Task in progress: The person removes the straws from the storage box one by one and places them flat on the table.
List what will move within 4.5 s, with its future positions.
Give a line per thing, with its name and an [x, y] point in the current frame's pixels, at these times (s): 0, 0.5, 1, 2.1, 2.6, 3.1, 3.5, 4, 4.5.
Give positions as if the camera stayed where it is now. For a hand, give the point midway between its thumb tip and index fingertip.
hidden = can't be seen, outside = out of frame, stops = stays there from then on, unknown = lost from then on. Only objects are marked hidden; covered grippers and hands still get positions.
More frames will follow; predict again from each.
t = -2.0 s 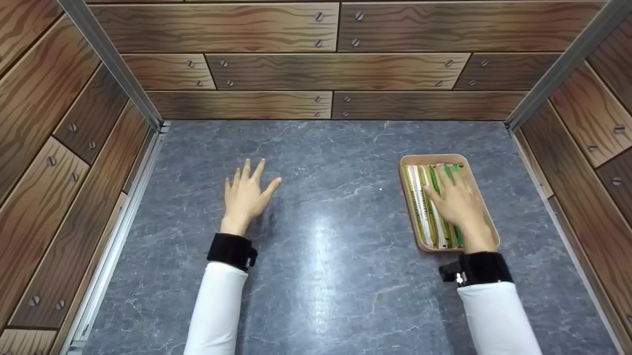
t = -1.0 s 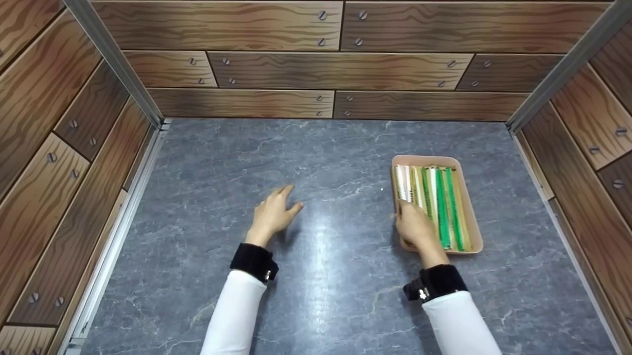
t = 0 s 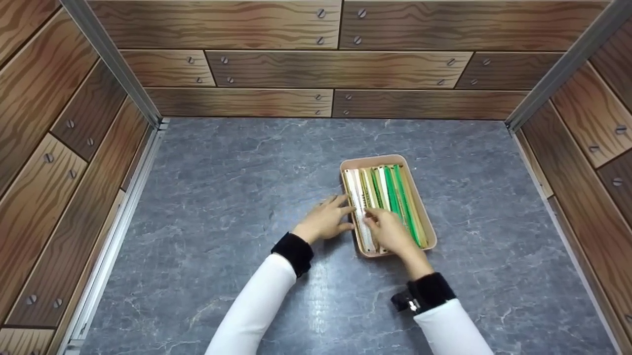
tan plastic storage box: [387, 205] [364, 205] [339, 206] stops
green wrapped straw: [394, 204] [394, 204] [394, 204] [394, 204] [394, 204] [342, 202] [342, 202] [345, 199] [347, 197]
left hand: [362, 220] [343, 214] [319, 207] [307, 200] stops
right hand: [372, 217] [403, 211] [379, 210] [365, 205] [353, 216] [351, 218] [349, 218] [351, 219] [360, 212]

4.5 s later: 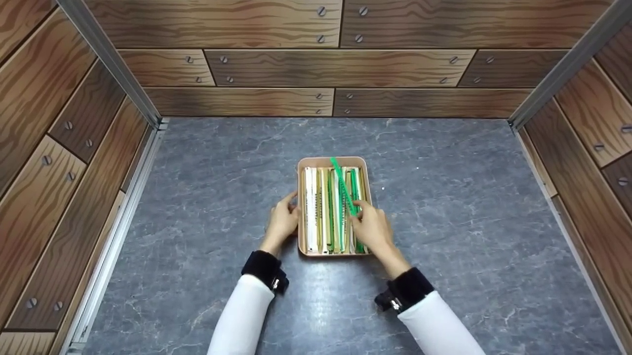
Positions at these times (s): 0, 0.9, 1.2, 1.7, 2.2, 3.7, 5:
green wrapped straw: [349, 199] [456, 197] [465, 204] stops
right hand: [362, 213] [463, 214] [473, 213] [473, 218] [405, 208] [348, 224] [373, 214]

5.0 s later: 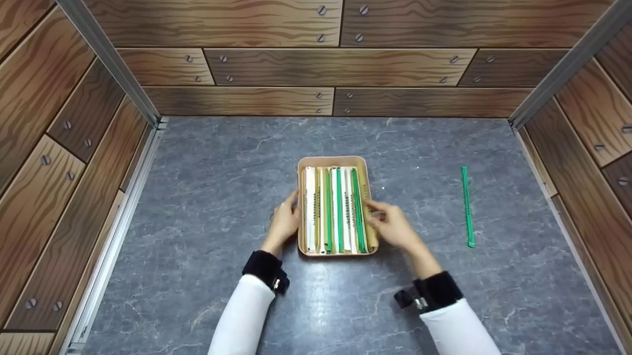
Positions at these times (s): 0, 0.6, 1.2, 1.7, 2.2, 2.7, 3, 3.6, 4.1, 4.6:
brown paper-wrapped straw: [365, 204] [429, 196] [446, 204] [447, 203] [455, 204] stops
right hand: [374, 214] [436, 207] [451, 214] [456, 215] [462, 216] [401, 208] [357, 218] [341, 227] stops

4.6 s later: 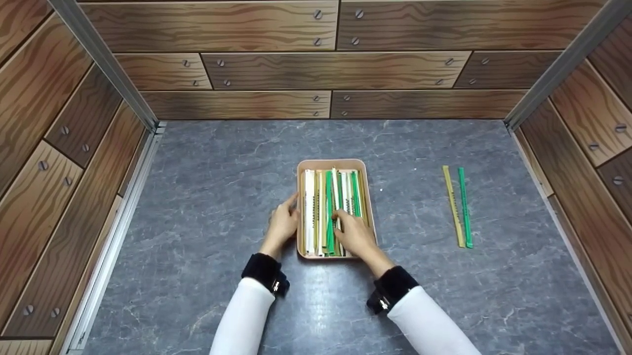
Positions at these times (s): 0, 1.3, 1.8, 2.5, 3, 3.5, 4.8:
white paper-wrapped straw: [337, 205] [412, 196] [441, 205] stops
right hand: [342, 227] [423, 209] [449, 211] [449, 211] [370, 213] [341, 223] [347, 224]

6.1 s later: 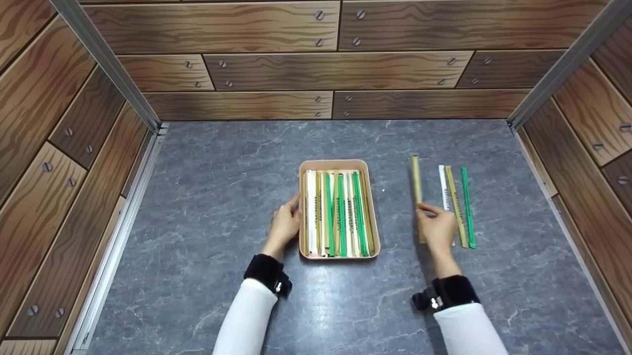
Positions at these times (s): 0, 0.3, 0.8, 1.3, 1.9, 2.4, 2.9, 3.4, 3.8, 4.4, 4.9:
brown paper-wrapped straw: [419, 198] [438, 205] stops
right hand: [425, 211] [442, 214] [443, 216] [425, 211] [364, 217] [359, 226] [357, 228] [359, 227] [362, 226] [365, 222] [362, 217]

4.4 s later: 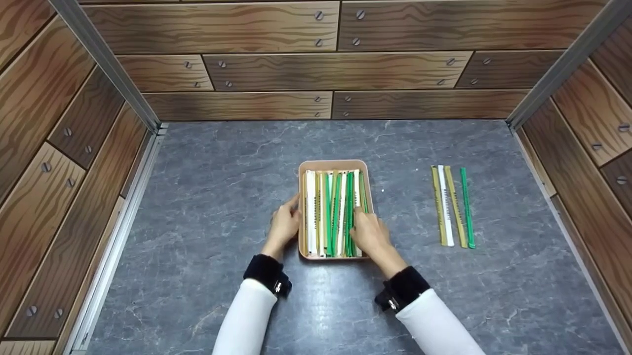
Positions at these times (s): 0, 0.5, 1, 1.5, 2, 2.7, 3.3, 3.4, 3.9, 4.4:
white paper-wrapped straw: [357, 201] [355, 208] [364, 208] [403, 202] [451, 205] stops
right hand: [364, 222] [362, 217] [372, 219] [410, 215] [457, 216] [428, 207] [354, 227] [354, 228] [357, 230] [361, 228]

